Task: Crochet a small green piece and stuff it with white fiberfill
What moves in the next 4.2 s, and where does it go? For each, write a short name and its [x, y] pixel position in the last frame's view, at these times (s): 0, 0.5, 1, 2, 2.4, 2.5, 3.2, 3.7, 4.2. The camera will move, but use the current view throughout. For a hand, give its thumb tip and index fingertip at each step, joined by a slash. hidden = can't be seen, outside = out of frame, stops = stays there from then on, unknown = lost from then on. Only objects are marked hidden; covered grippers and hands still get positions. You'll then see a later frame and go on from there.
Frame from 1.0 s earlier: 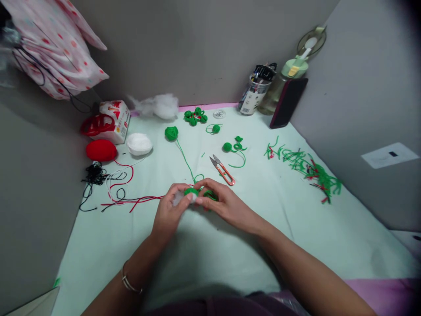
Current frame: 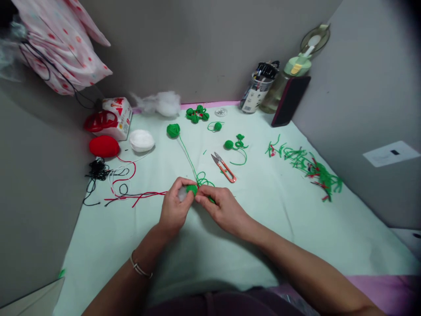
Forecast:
small green crochet piece: [191, 189] [192, 185] [192, 190] [193, 195] [202, 182] [201, 181] [195, 182] [188, 186] [190, 183]
small white fiberfill tuft: [183, 192] [181, 191] [182, 193] [181, 189] [181, 188] [179, 188] [195, 191] [188, 193] [191, 192]
loose loops of green working yarn: [205, 185] [209, 194] [205, 185] [201, 182] stops
left hand: [195, 192]/[193, 186] [197, 185]/[194, 181] [201, 193]/[196, 187] [189, 182]/[195, 181] [186, 180]/[183, 175] [182, 179]/[176, 176] [196, 190]/[188, 186] [195, 189]/[193, 182] [196, 187]/[188, 182]
right hand: [196, 196]/[201, 207] [202, 187]/[207, 184] [197, 196]/[201, 207] [191, 201]/[200, 205] [199, 191]/[205, 194] [199, 190]/[206, 196] [199, 193]/[202, 203] [197, 200]/[194, 208] [190, 191]/[196, 208]

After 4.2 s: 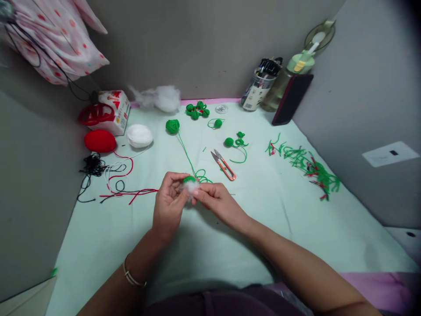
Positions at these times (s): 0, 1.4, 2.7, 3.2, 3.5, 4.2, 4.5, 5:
small white fiberfill tuft: [191, 189] [192, 195] [190, 195] [194, 192] [188, 194] [190, 198] [178, 195] [196, 191]
left hand: [196, 184]/[187, 179] [193, 184]/[191, 178] [193, 182]/[186, 179] [196, 184]/[191, 178] [193, 184]/[189, 180] [196, 187]/[194, 179] [195, 186]/[191, 182] [198, 186]/[196, 176]
right hand: [190, 188]/[196, 205] [194, 184]/[202, 203] [187, 197]/[201, 206] [194, 192]/[198, 205] [194, 188]/[195, 210] [195, 189]/[202, 205] [189, 202]/[189, 213] [196, 182]/[209, 198]

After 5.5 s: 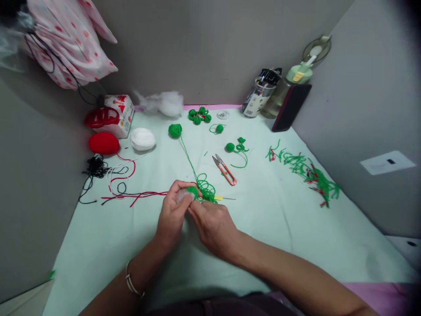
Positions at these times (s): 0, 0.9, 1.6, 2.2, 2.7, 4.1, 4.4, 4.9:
small green crochet piece: [192, 191] [181, 180] [182, 179] [170, 176] [169, 176] [136, 170] [121, 170] [179, 181]
small white fiberfill tuft: [184, 196] [175, 189] [182, 195] [170, 191] [169, 192] [139, 184] [124, 182] [182, 197]
yellow-handled crochet hook: [216, 198] [216, 198] hidden hidden [224, 214] [252, 188] [243, 178] [203, 198]
loose loops of green working yarn: [207, 190] [205, 195] [207, 195] [211, 182] [221, 199] [219, 196] [196, 185] [196, 185]
left hand: [197, 191]/[194, 187] [186, 187]/[181, 176] [186, 180]/[188, 170] [173, 175]/[178, 171] [172, 176]/[177, 171] [138, 169]/[140, 170] [126, 168]/[126, 172] [183, 184]/[185, 172]
right hand: [195, 207]/[190, 214] [219, 198]/[212, 201] [225, 198]/[215, 202] [233, 193]/[214, 194] [227, 208]/[217, 187] [246, 179]/[227, 174] [242, 169]/[235, 173] [195, 195]/[192, 198]

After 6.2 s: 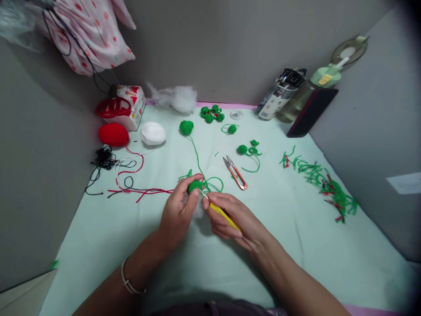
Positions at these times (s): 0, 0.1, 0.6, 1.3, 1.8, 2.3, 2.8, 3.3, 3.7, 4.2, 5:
small green crochet piece: [195, 186] [197, 187] [201, 192] [196, 187] [199, 187] [199, 192] [186, 182] [182, 176] [185, 178] [191, 182] [198, 186]
small white fiberfill tuft: [197, 208] [198, 208] [197, 207] [197, 204] [202, 207] [195, 202] [189, 197] [182, 192] [185, 194] [192, 199] [198, 203]
yellow-handled crochet hook: [224, 216] [223, 216] [217, 229] [230, 226] [231, 220] [219, 229] [234, 286] [251, 226] [259, 200] stops
loose loops of green working yarn: [210, 185] [210, 185] [210, 185] [210, 185] [210, 185] [210, 185] [210, 185] [210, 185] [204, 194] [214, 209] [218, 202]
left hand: [200, 187]/[202, 178] [202, 189]/[203, 179] [204, 193]/[210, 193] [199, 184]/[202, 183] [202, 188]/[201, 182] [201, 194]/[201, 194] [190, 184]/[186, 177] [182, 174]/[188, 171] [184, 177]/[190, 172] [192, 182]/[196, 180] [201, 193]/[204, 180]
right hand: [206, 194]/[205, 209] [206, 194]/[206, 208] [203, 208]/[208, 226] [207, 197]/[206, 215] [210, 193]/[210, 207] [205, 207]/[209, 223] [195, 265]/[197, 296] [229, 201]/[227, 204] [189, 200]/[192, 196] [203, 195]/[212, 189] [203, 192]/[203, 196]

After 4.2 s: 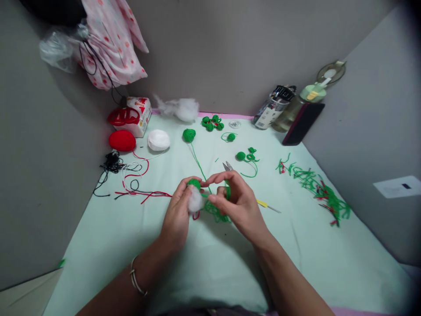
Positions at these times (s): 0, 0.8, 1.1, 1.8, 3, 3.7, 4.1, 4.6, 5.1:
small green crochet piece: [194, 184] [201, 187] [203, 187] [199, 189] [194, 190] [201, 188] [198, 187] stops
small white fiberfill tuft: [195, 200] [201, 204] [207, 203] [200, 203] [193, 200] [199, 204] [197, 205] [193, 200] [199, 202]
left hand: [196, 184]/[199, 182] [203, 194]/[206, 183] [205, 191]/[209, 178] [206, 190]/[199, 186] [199, 187]/[200, 191] [204, 191]/[208, 183] [203, 189]/[205, 183] [198, 182]/[201, 185] [199, 186]/[201, 184]
right hand: [206, 194]/[214, 189] [206, 193]/[205, 197] [211, 190]/[205, 194] [205, 198]/[201, 200] [197, 209]/[196, 223] [199, 192]/[209, 209] [201, 200]/[205, 212] [207, 199]/[218, 209] [202, 196]/[205, 207]

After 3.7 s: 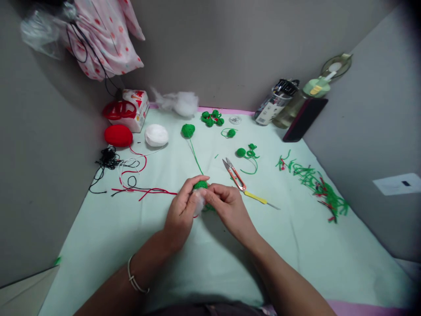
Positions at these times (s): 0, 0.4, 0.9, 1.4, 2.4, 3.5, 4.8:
left hand: [204, 188]/[208, 180] [203, 187]/[205, 180] [197, 179]/[201, 182] [199, 184]/[201, 181] [205, 189]/[201, 185] [202, 189]/[195, 183] [204, 188]/[199, 186]
right hand: [199, 189]/[209, 207] [201, 197]/[204, 209] [208, 196]/[219, 207] [202, 193]/[205, 205] [204, 193]/[212, 202] [201, 189]/[206, 202] [204, 193]/[208, 207]

